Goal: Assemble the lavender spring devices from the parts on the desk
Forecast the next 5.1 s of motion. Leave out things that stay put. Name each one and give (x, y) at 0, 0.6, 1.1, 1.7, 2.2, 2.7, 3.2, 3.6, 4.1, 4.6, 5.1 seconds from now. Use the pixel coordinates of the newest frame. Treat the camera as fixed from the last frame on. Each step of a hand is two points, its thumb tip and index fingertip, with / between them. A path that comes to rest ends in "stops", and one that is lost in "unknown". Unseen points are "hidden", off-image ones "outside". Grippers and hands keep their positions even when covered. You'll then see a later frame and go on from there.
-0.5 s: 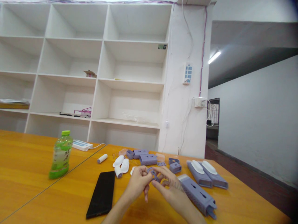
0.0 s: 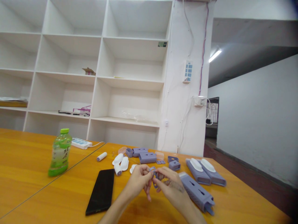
small flat lavender plate: (154, 174) (154, 175) (158, 188) (160, 190) (162, 192) (162, 193) (162, 191) (162, 199) (162, 211) (161, 209) (161, 209)
metal coil spring: (173, 184) (168, 183) (162, 174) (162, 175) (162, 175) (163, 177) (164, 176) (166, 175) (170, 184) stops
short hollow lavender cap: (175, 166) (175, 166) (175, 166) (175, 166) (175, 166) (175, 166) (169, 161) (184, 165) (178, 173) stops
left hand: (157, 170)/(153, 178) (157, 171)/(156, 179) (155, 179)/(152, 185) (159, 195)/(159, 182) (155, 195)/(159, 183) (159, 190)/(159, 186) (164, 184)/(164, 180) (166, 181)/(166, 188) (173, 180)/(173, 189) (170, 180)/(173, 187) (169, 180)/(173, 189)
right hand: (153, 178)/(152, 177) (153, 182)/(152, 175) (158, 178)/(157, 177) (160, 182)/(157, 171) (158, 182)/(158, 180) (171, 158)/(169, 161) (165, 159)/(167, 157) (187, 158)/(183, 164) (184, 169)/(174, 164) stops

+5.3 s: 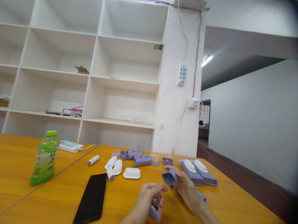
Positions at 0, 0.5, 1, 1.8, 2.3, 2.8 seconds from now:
small flat lavender plate: (155, 213) (156, 215) (156, 214) (165, 201) stops
left hand: (163, 183)/(166, 192) (164, 183)/(167, 194) (165, 187)/(164, 184) (160, 203)/(161, 188) stops
right hand: (177, 171)/(168, 168) (173, 170)/(164, 167) (169, 173)/(165, 163) (167, 175)/(164, 169) stops

